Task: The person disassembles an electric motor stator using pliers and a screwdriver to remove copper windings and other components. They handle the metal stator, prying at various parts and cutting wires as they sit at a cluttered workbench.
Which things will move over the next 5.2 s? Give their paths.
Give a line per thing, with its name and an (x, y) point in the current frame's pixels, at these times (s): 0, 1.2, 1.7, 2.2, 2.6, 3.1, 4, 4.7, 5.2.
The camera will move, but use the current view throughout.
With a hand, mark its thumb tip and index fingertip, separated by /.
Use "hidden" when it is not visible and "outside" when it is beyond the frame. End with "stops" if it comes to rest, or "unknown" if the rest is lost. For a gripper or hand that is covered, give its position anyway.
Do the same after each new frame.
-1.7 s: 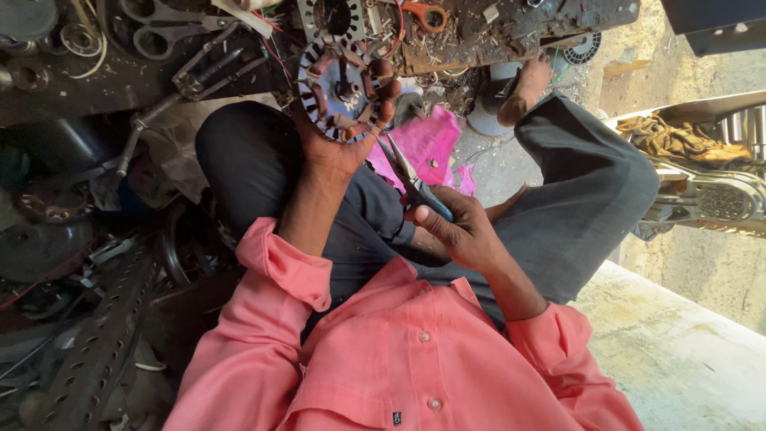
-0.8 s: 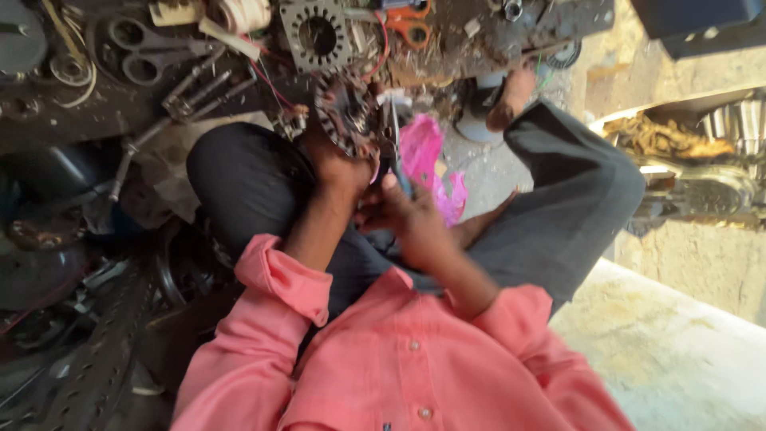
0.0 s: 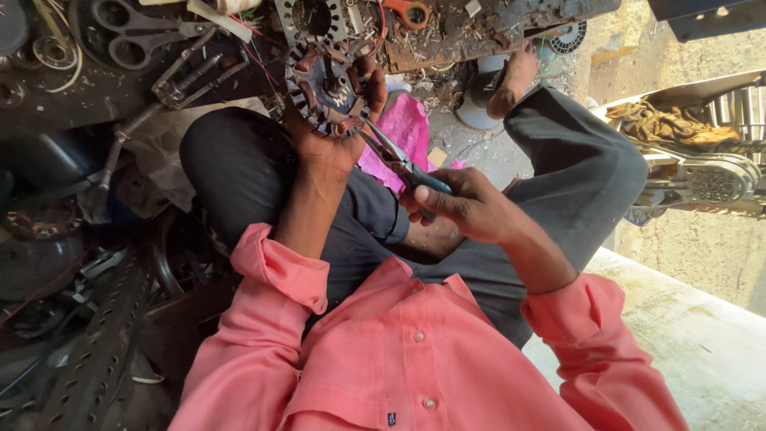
round motor stator with copper windings and shaft: (326, 91) (288, 74) (297, 94) (318, 83) (320, 76) (301, 69) (301, 82) (315, 93) (281, 77)
blue-handled needle-nose pliers: (406, 169) (362, 145) (357, 163) (348, 148) (349, 132) (365, 145) (361, 127) (365, 148) (380, 118)
left hand: (294, 73)/(357, 57) (275, 68)/(310, 57) (283, 73)/(319, 67) (296, 59)/(301, 27) (308, 64)/(301, 24) (282, 76)/(266, 44) (282, 71)/(273, 27) (299, 81)/(299, 40) (259, 76)/(248, 35)
right hand: (419, 193)/(405, 201) (372, 176)/(374, 178) (379, 179)/(353, 194) (352, 172)/(355, 173) (352, 149)/(370, 131) (377, 180)/(365, 175) (372, 146)/(382, 152) (365, 165)/(374, 177) (399, 142)/(403, 141)

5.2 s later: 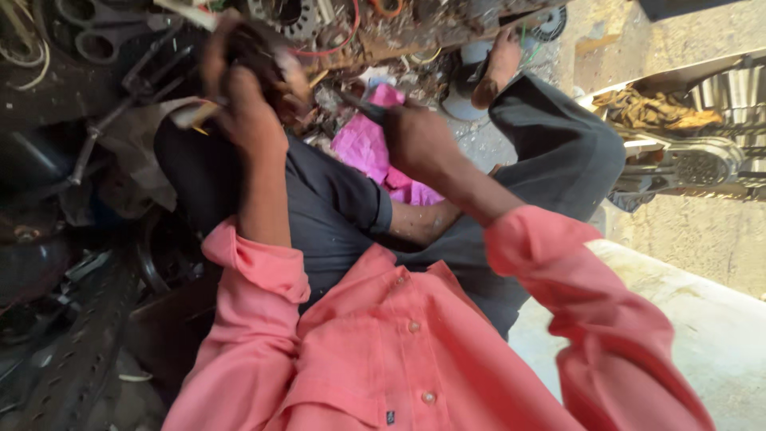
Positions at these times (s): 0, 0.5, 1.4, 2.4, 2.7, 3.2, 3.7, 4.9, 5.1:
round motor stator with copper windings and shaft: (266, 72) (253, 79) (343, 107) (385, 119) (379, 107) (387, 106) (391, 115) (409, 130) (411, 127)
blue-handled needle-nose pliers: (369, 110) (416, 176) (439, 160) (475, 164) (414, 179) (424, 197) (424, 199) (458, 152) (513, 145)
left hand: (243, 72)/(230, 31) (218, 72)/(203, 38) (317, 84)/(364, 67) (363, 94)/(416, 84) (367, 85)/(412, 70) (365, 89)/(404, 72) (363, 92)/(403, 78) (394, 111)/(404, 107) (397, 115)/(401, 100)
right hand: (389, 133)/(393, 133) (435, 170)/(447, 146) (438, 184)/(430, 183) (475, 197)/(464, 209) (423, 204)/(432, 209) (412, 205)/(412, 199) (410, 204)/(413, 196) (458, 173)/(464, 171) (488, 166)/(500, 172)

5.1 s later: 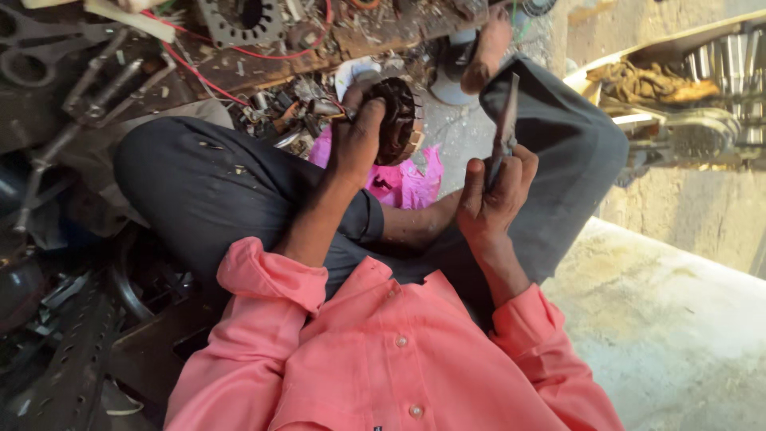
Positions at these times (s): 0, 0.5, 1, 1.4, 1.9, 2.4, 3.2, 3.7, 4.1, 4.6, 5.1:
round motor stator with copper windings and shaft: (393, 120) (394, 122) (381, 114) (375, 110) (441, 168) (480, 139) (490, 130) (425, 140) (395, 120) (396, 118) (399, 127)
blue-handled needle-nose pliers: (504, 138) (471, 151) (474, 49) (449, 6) (458, 29) stops
left hand: (377, 107)/(381, 90) (387, 108)/(379, 81) (364, 97)/(372, 79) (353, 82)/(382, 68) (452, 159)/(467, 122) (447, 173)/(454, 72) (451, 145)/(459, 82) (401, 105)/(428, 108) (373, 94)/(406, 97) (379, 91)/(409, 79) (382, 110)/(427, 94)
right hand: (475, 164)/(489, 169) (452, 175)/(458, 166) (468, 84)/(483, 70) (449, 40)/(474, 12) (485, 117)/(419, 116) (535, 111)/(486, 83) (545, 110)/(496, 78) (480, 119)/(459, 89) (435, 153)/(452, 120) (411, 157)/(419, 142) (555, 97)/(565, 85)

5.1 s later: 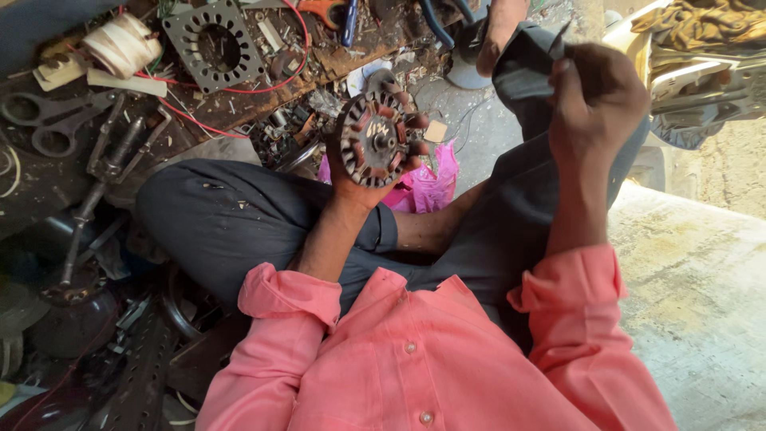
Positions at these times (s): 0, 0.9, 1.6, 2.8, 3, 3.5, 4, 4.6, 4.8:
round motor stator with copper windings and shaft: (373, 139) (389, 147) (385, 142) (369, 135) (369, 133) (353, 133) (356, 148) (355, 151) (363, 149)
snips with red and yellow handles: hidden hidden hidden hidden outside (457, 204) (468, 220) (468, 213) (471, 212)
left hand: (350, 125)/(400, 96) (376, 111)/(419, 102) (365, 118)/(377, 108) (350, 114)/(361, 102) (349, 115)/(360, 101) (348, 108)/(331, 87) (357, 126)/(340, 93) (357, 122)/(341, 95) (369, 131)/(358, 104)
right hand: (551, 70)/(563, 53) (419, 143)/(424, 131) (447, 116)/(462, 80) outside outside (469, 260)/(458, 244) (497, 278)/(487, 256) (497, 271)/(485, 245) (497, 266)/(490, 241)

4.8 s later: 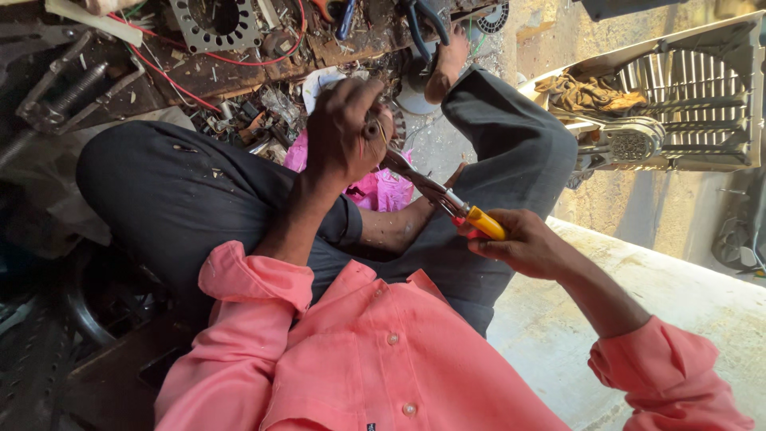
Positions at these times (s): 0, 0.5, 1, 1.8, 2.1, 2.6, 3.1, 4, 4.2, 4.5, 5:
round motor stator with copper windings and shaft: (373, 126) (417, 144) (407, 134) (398, 136) (386, 132) (399, 134) (390, 120) (370, 127) (363, 133) (370, 125) (379, 135)
snips with red and yellow handles: (450, 201) (472, 206) (471, 191) (457, 190) (451, 187) (465, 188) (463, 177) (512, 176) (524, 183) (493, 191) (470, 191)
left hand: (382, 109)/(376, 83) (421, 132)/(413, 92) (419, 127)/(405, 87) (409, 126)/(399, 89) (395, 115)/(387, 86) (411, 125)/(402, 88) (404, 117)/(393, 86) (358, 101)/(360, 78) (354, 99)/(358, 95) (369, 101)/(366, 91) (390, 118)/(387, 94)
right hand: (472, 247)/(464, 228) (484, 245)/(493, 220) (484, 231)/(486, 215) (465, 218)/(485, 206) (464, 203)/(492, 193) (476, 218)/(495, 195) (473, 205)/(500, 187) (504, 200)/(529, 201) (514, 214)/(514, 217) (508, 246)/(499, 228) (498, 240)/(490, 229)

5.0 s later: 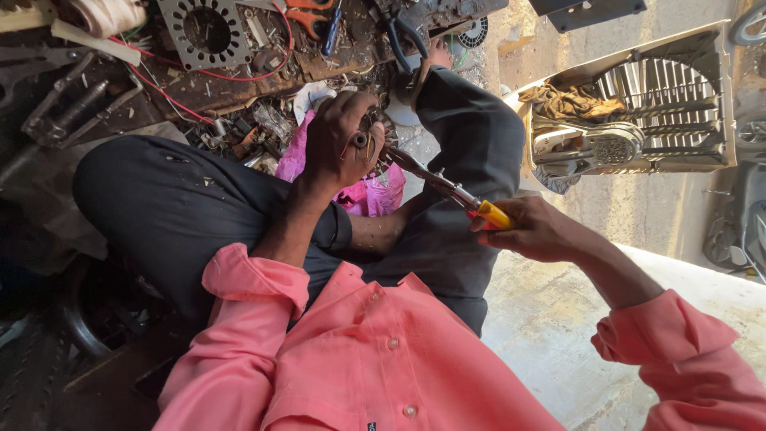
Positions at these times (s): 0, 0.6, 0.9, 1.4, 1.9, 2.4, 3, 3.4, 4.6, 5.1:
round motor stator with copper windings and shaft: (366, 140) (372, 148) (361, 156) (360, 138) (359, 138) (371, 148) (361, 144) (369, 133) stops
snips with red and yellow handles: (456, 193) (450, 192) (460, 228) (493, 186) (459, 194) (456, 197) (440, 196) (439, 178) (448, 191) (445, 189)
left hand: (376, 124)/(372, 101) (377, 139)/(381, 109) (365, 122)/(367, 102) (347, 115)/(348, 112) (363, 115)/(359, 100) (381, 134)/(382, 114) (369, 132)/(369, 103) (376, 131)/(380, 102) (380, 137)/(385, 110) (378, 124)/(379, 108)
right hand: (484, 239)/(477, 229) (477, 238)/(474, 214) (473, 218)/(482, 199) (492, 228)/(493, 230) (482, 241)/(474, 227) (478, 237)/(469, 222) (454, 227)/(466, 210) (449, 221)/(469, 207) (465, 229)/(472, 218) (452, 219)/(471, 206)

